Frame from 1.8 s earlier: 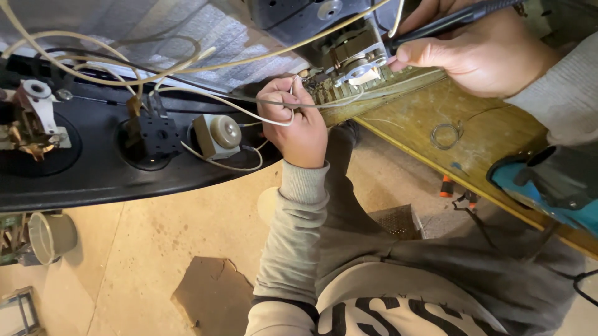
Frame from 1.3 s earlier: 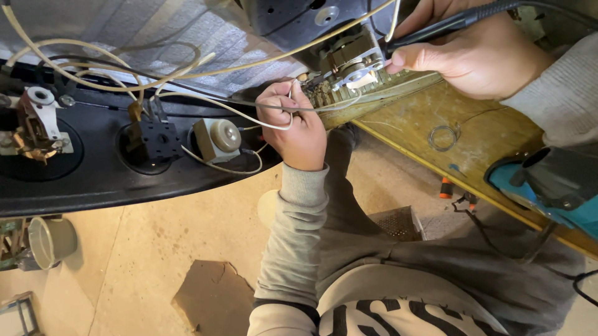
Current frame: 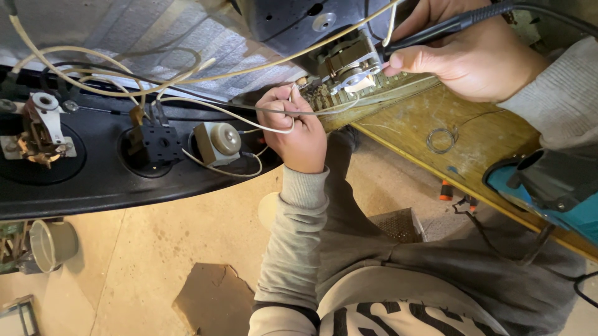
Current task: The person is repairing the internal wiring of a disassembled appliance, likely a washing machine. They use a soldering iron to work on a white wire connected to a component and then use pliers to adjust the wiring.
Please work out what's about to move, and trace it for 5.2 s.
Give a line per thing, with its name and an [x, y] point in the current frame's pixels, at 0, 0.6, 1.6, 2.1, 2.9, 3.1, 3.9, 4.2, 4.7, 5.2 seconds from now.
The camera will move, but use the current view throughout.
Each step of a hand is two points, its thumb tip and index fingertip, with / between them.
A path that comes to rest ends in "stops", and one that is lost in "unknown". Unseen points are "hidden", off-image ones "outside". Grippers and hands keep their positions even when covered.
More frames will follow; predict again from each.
black soldering iron: [433, 33] [433, 32] [428, 31] [425, 31] [420, 32] [419, 33] [418, 35] [417, 35] stops
left hand: [297, 88]/[292, 107] [297, 88]/[292, 107] [296, 90]/[291, 105] [295, 91]/[290, 104] [293, 92]/[288, 108] [293, 94]/[288, 109] [295, 96]/[289, 113] [296, 98]/[289, 116] stops
right hand: [389, 63]/[392, 46] [390, 63]/[391, 46] [389, 61]/[392, 42] [388, 59]/[389, 42] [385, 61]/[385, 42] [383, 63]/[383, 45] [382, 69]/[382, 47] [381, 70]/[384, 50] stops

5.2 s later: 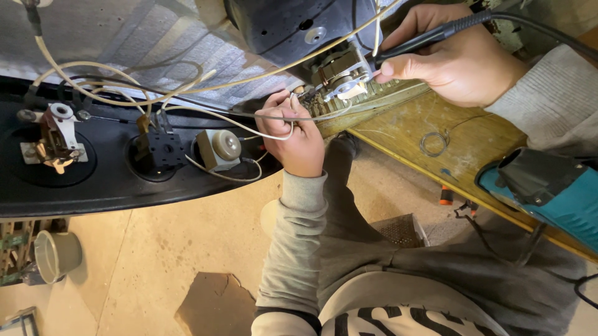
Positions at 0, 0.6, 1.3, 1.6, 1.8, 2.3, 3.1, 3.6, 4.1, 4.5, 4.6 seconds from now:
black soldering iron: [420, 40] [423, 41] [424, 45] [422, 46] [422, 48] [422, 50] [423, 52] [421, 52] [424, 52] stops
right hand: [384, 73]/[386, 52] [388, 72]/[390, 51] [388, 74]/[391, 56] [384, 77]/[387, 58] [385, 78]/[388, 60] [385, 79]/[388, 60] [384, 83]/[388, 62] [383, 83]/[388, 61] [386, 82]/[393, 62] stops

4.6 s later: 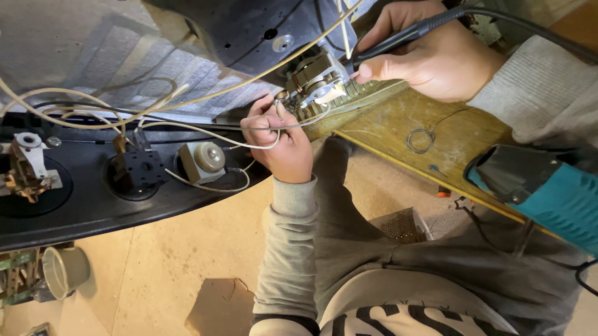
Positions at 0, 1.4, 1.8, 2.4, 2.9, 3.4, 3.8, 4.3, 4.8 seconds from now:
right hand: [360, 77]/[365, 55] [364, 77]/[374, 55] [367, 73]/[378, 52] [369, 72]/[383, 50] [369, 71]/[382, 51] [366, 73]/[378, 53] [364, 72]/[373, 53] stops

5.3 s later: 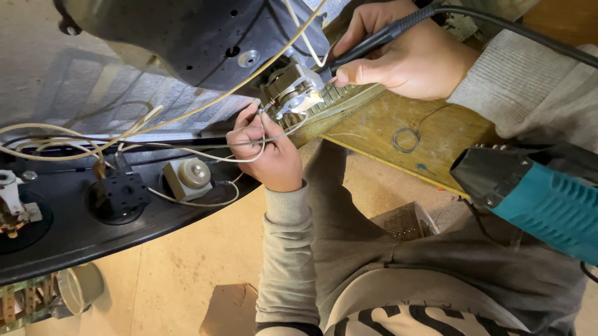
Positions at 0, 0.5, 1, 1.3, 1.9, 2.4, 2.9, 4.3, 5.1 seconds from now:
black soldering iron: [369, 44] [369, 45] [368, 45] [368, 46] [368, 49] [369, 51] [368, 51] [370, 54] [371, 56]

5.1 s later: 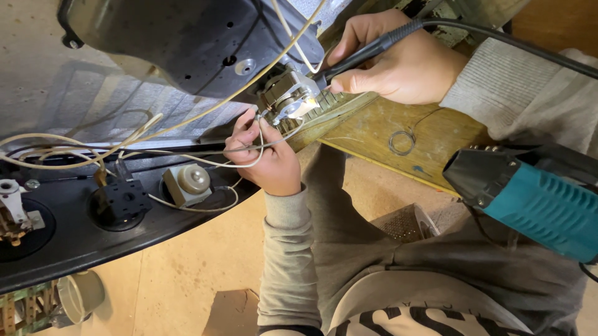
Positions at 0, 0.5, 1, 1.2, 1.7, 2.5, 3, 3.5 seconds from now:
black soldering iron: [363, 54] [361, 53] [360, 51] [360, 51] [363, 55] [369, 55] [376, 56] [379, 55]
right hand: [338, 84]/[345, 66] [336, 82]/[346, 64] [336, 81]/[344, 60] [336, 81]/[343, 62] [338, 86]/[345, 67] [345, 84]/[354, 63] [350, 88]/[358, 67] [352, 86]/[360, 64]

